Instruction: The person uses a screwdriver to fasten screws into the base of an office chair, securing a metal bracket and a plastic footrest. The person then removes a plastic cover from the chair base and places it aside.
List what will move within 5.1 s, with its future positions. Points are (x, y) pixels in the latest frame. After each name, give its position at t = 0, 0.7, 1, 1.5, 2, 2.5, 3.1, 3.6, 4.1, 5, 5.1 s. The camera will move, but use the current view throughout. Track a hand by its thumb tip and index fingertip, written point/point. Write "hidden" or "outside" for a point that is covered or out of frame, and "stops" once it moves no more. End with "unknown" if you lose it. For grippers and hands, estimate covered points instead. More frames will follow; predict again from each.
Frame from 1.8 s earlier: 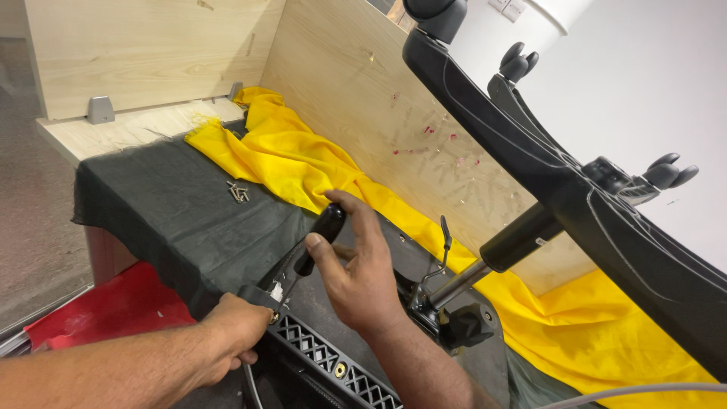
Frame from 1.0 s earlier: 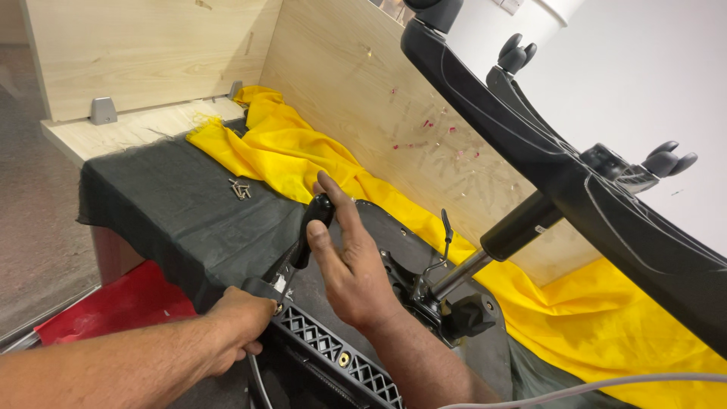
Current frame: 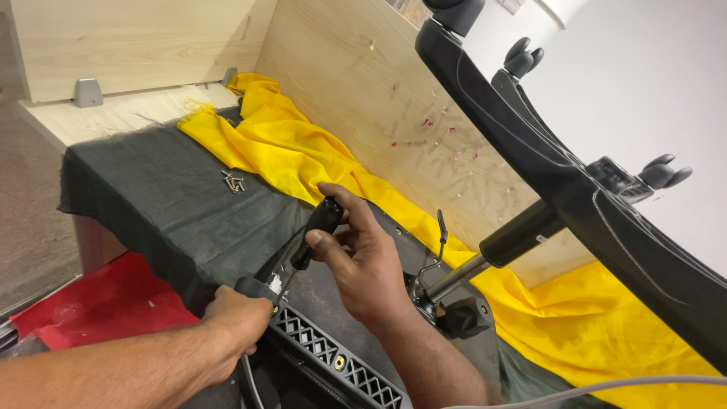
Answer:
black-handled screwdriver: (311, 242) (311, 236) (307, 235) (315, 239) (305, 235) (315, 244) (318, 241) (322, 238) (301, 227) (277, 230) (277, 230)
silver screw: (276, 310) (276, 309) (275, 304) (276, 307) (274, 309) (276, 310) (269, 314) (265, 309) (255, 300) (258, 301) (260, 305)
left hand: (259, 309)/(244, 312) (263, 313)/(235, 306) (262, 310)/(243, 308) (264, 309)/(245, 310) (265, 306)/(242, 310) (269, 307)/(244, 312) (259, 312)/(245, 316) (259, 303)/(217, 292) (250, 297)/(220, 289) (250, 300)/(218, 289) (254, 304)/(225, 303)
right hand: (307, 233)/(320, 185) (306, 219)/(327, 184) (313, 224)/(319, 181) (309, 220)/(326, 182) (287, 225)/(316, 179) (308, 226)/(342, 210) (315, 231)/(328, 195) (326, 225)/(345, 194) (310, 225)/(328, 182) (288, 215)/(308, 178) (273, 215)/(299, 183)

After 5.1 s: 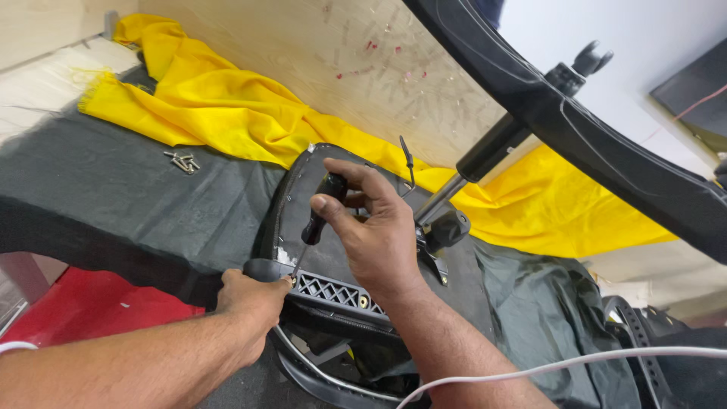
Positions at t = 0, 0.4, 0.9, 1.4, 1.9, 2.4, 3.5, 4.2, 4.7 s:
black-handled screwdriver: (320, 216) (322, 214) (342, 218) (346, 219) (352, 223) (344, 214) (357, 225) (378, 223) (342, 200)
left hand: (290, 281)/(256, 286) (292, 278)/(252, 278) (300, 277)/(285, 287) (302, 280)/(265, 278) (292, 283)/(243, 264) (298, 283)/(243, 273) (288, 288)/(234, 285) (290, 291)/(276, 253) (282, 283)/(271, 271)
right hand: (314, 202)/(327, 165) (335, 203)/(334, 159) (332, 202)/(355, 177) (348, 210)/(335, 168) (357, 219)/(354, 172) (334, 212)/(361, 158) (355, 214)/(375, 173) (382, 224)/(400, 186) (351, 202)/(355, 162)

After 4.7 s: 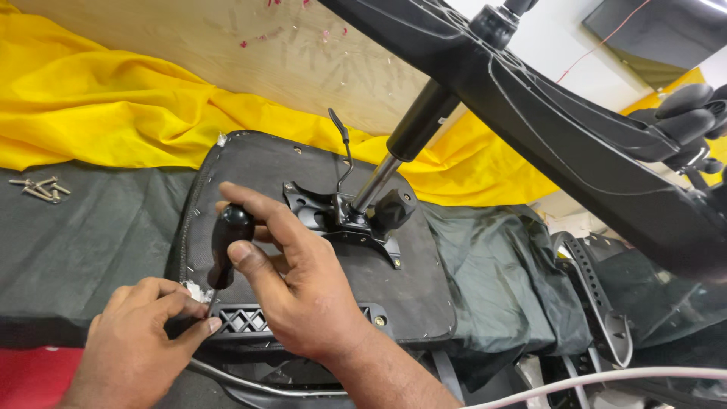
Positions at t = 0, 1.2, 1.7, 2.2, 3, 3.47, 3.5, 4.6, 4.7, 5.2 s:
black-handled screwdriver: (226, 256) (252, 296) (276, 331) (218, 277) (236, 278) (237, 277) (237, 278) (220, 297) (216, 299) (227, 288)
left hand: (214, 327)/(197, 316) (231, 329)/(217, 321) (257, 345)/(239, 339) (208, 327)/(198, 319) (227, 323)/(208, 318) (222, 325)/(202, 323) (222, 325)/(201, 323) (192, 360)/(197, 306) (196, 361)/(199, 308) (204, 355)/(201, 312)
right hand: (239, 254)/(232, 196) outside/(721, 38) (703, 270)/(485, 172) (548, 272)/(372, 146) (602, 356)/(422, 191) unknown

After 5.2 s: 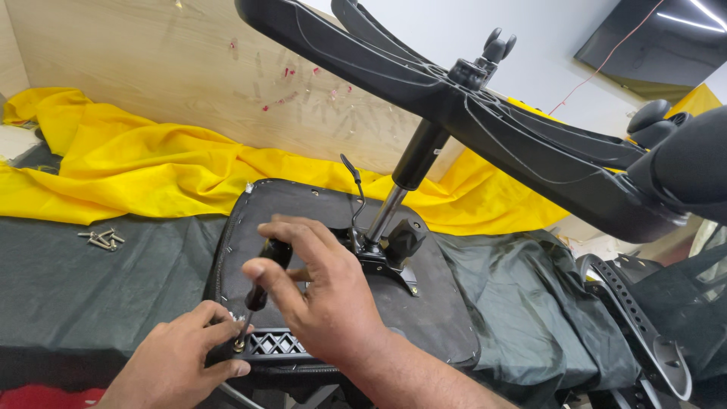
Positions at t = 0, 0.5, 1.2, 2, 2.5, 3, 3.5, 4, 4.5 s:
left hand: (243, 371)/(240, 331) (245, 378)/(240, 334) (252, 371)/(242, 325) (254, 367)/(245, 322) (249, 372)/(239, 327) (234, 383)/(240, 333) (240, 383)/(245, 328) (237, 385)/(245, 331) (236, 379)/(240, 326)
right hand: (252, 272)/(263, 228) (253, 275)/(252, 236) (258, 265)/(274, 229) (258, 271)/(267, 233) (257, 277)/(276, 237) (251, 286)/(250, 243) (264, 269)/(268, 236) (263, 265)/(286, 233) (250, 270)/(240, 237)

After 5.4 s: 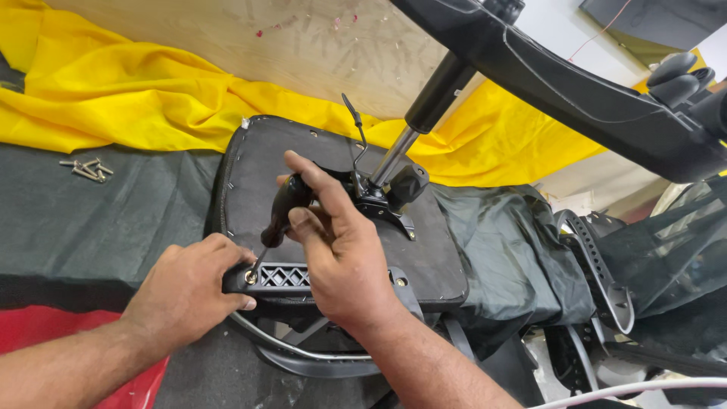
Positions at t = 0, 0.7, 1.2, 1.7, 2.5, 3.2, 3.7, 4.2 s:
black-handled screwdriver: (282, 217) (284, 220) (307, 219) (282, 225) (279, 217) (292, 217) (284, 225) (281, 224)
right hand: (287, 215)/(290, 158) (293, 212)/(299, 156) (305, 203)/(331, 154) (269, 219)/(296, 175) (277, 208)/(288, 164) (277, 201)/(305, 170) (283, 211)/(296, 174) (285, 214)/(294, 171)

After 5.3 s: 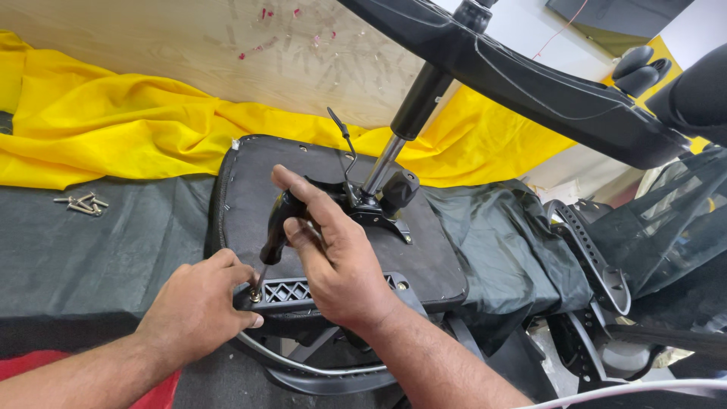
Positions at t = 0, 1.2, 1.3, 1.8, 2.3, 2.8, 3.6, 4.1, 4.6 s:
black-handled screwdriver: (278, 234) (290, 238) (289, 240) (290, 222) (208, 214) (234, 207) (359, 223) (425, 245) (436, 254)
silver screw: (256, 295) (262, 300) (265, 301) (271, 296) (271, 296) (271, 296) (271, 296) (271, 296) hidden
left hand: (263, 323)/(257, 280) (273, 329)/(266, 287) (273, 329)/(266, 288) (275, 315)/(266, 279) (162, 235)/(136, 219) (108, 238)/(103, 221) (308, 230)/(305, 222) (353, 272)/(354, 268) (342, 279)/(340, 272)
right hand: (286, 227)/(281, 176) (292, 230)/(297, 189) (287, 231)/(293, 187) (282, 204)/(304, 159) (211, 233)/(218, 204) (230, 221)/(238, 195) (380, 212)/(392, 196) (439, 240)/(452, 224) (450, 249)/(459, 231)

